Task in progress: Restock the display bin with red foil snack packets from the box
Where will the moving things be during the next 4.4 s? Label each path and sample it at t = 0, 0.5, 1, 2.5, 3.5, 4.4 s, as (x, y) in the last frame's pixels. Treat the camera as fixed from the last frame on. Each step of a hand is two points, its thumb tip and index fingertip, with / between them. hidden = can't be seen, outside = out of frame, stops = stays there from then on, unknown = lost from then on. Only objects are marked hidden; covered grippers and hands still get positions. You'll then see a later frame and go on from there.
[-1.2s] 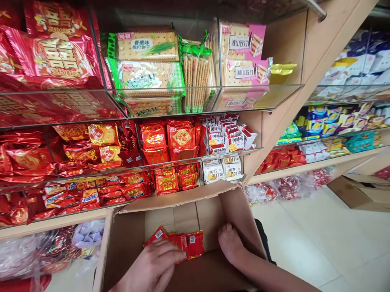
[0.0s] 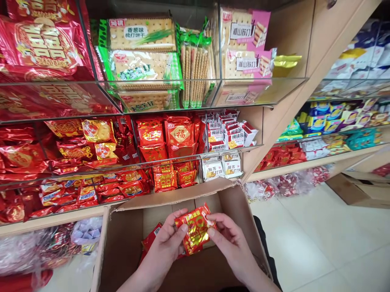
red and gold foil snack packet: (196, 229) (204, 215) (210, 207) (183, 167) hidden hidden
left hand: (187, 223)/(187, 210) (202, 219)/(203, 216) (210, 213)/(209, 201) (178, 160)/(177, 158) (180, 153)/(181, 153) (185, 154)/(184, 153)
right hand: (212, 232)/(208, 221) (218, 222)/(218, 213) (225, 210)/(227, 195) (213, 223)/(211, 224) (211, 232)/(209, 233) (210, 235)/(208, 236)

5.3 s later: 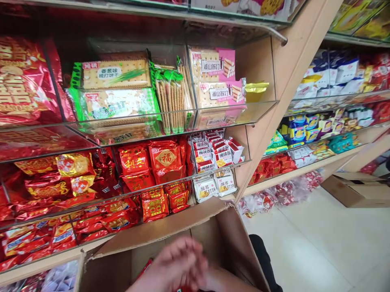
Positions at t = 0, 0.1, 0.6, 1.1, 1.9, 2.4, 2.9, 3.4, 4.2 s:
red and gold foil snack packet: (191, 270) (191, 269) (191, 265) (189, 277) (212, 223) (183, 201) (176, 200) stops
left hand: (191, 236)/(194, 230) (192, 276)/(199, 273) outside/(174, 272) (174, 278)/(183, 266) (164, 245)/(171, 236) (174, 205)/(173, 202) (169, 203)/(168, 202) (169, 204)/(169, 204) (165, 208)/(173, 196)

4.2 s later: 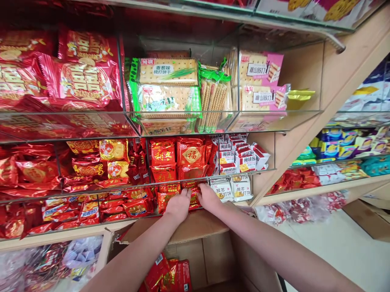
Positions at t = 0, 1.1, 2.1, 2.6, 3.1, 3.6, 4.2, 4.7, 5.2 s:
red and gold foil snack packet: (182, 276) (182, 276) (209, 267) (207, 243) (211, 245) (231, 199) (216, 193) (210, 194) (206, 197)
left hand: (184, 200)/(190, 189) (185, 233)/(192, 229) (200, 260)/(196, 240) (186, 243)/(192, 223) (193, 242)/(193, 225) (174, 224)/(179, 214) (168, 221)/(171, 216) (168, 219)/(170, 213) (176, 210)/(181, 202)
right hand: (198, 194)/(196, 187) (206, 216)/(202, 211) (217, 222)/(209, 219) (222, 261)/(212, 250) (227, 249)/(224, 224) (237, 202)/(238, 191) (216, 193)/(219, 191) (212, 189)/(213, 189) (204, 193)/(205, 188)

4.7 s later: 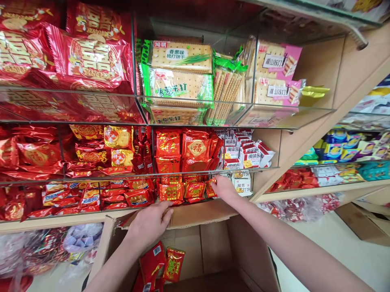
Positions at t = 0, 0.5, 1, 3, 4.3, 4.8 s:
red and gold foil snack packet: (153, 260) (153, 260) (153, 260) (160, 271) (211, 252) (216, 258)
left hand: (170, 209)/(172, 204) (178, 201)/(183, 194) (192, 190)/(191, 186) (170, 253)/(168, 246) (189, 240)/(202, 233) (215, 264)/(215, 245)
right hand: (213, 183)/(215, 183) (206, 187)/(206, 182) (201, 185)/(202, 182) (215, 207)/(211, 202) (229, 275)/(221, 270) (224, 270)/(223, 250)

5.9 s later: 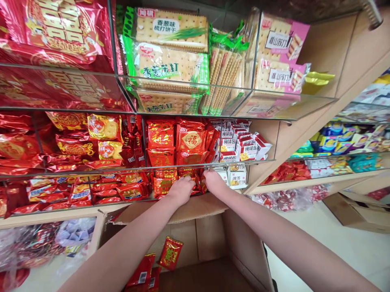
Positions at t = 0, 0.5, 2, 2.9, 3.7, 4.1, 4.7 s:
red and gold foil snack packet: (203, 182) (199, 181) (193, 181) (188, 179) (188, 182) (189, 179) (190, 183)
red and gold foil snack packet: (142, 271) (142, 271) (142, 271) (142, 271) (142, 271) (142, 271) (140, 287)
left hand: (191, 189)/(195, 187) (189, 190)/(193, 187) (187, 182)/(191, 176) (186, 179)/(183, 177) (181, 168)/(182, 166) (181, 178)/(181, 174) (153, 287)/(156, 281)
right hand: (205, 180)/(205, 179) (205, 178)/(201, 178) (199, 193)/(199, 187) (196, 187)/(196, 181) (192, 164)/(191, 165) unknown

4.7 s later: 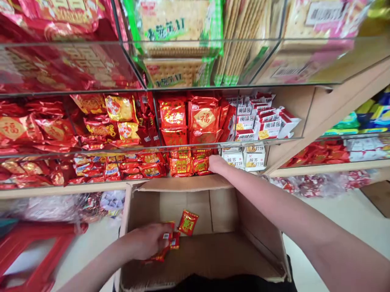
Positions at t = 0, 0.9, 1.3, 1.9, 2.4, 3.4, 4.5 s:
red and gold foil snack packet: (161, 241) (187, 223) (207, 220) (208, 199) (186, 161) (182, 160) (179, 159)
left hand: (172, 243)/(175, 239) (183, 223)/(193, 217) (201, 224)/(205, 214) (200, 203)/(204, 194) (192, 161)/(186, 158) (187, 163)/(181, 159) (196, 158)/(196, 159)
right hand: (208, 165)/(209, 164) (215, 211)/(211, 199) (217, 215)/(216, 213) (224, 205)/(215, 195) (207, 170)/(204, 158) (208, 175)/(205, 166) (205, 159)/(207, 159)

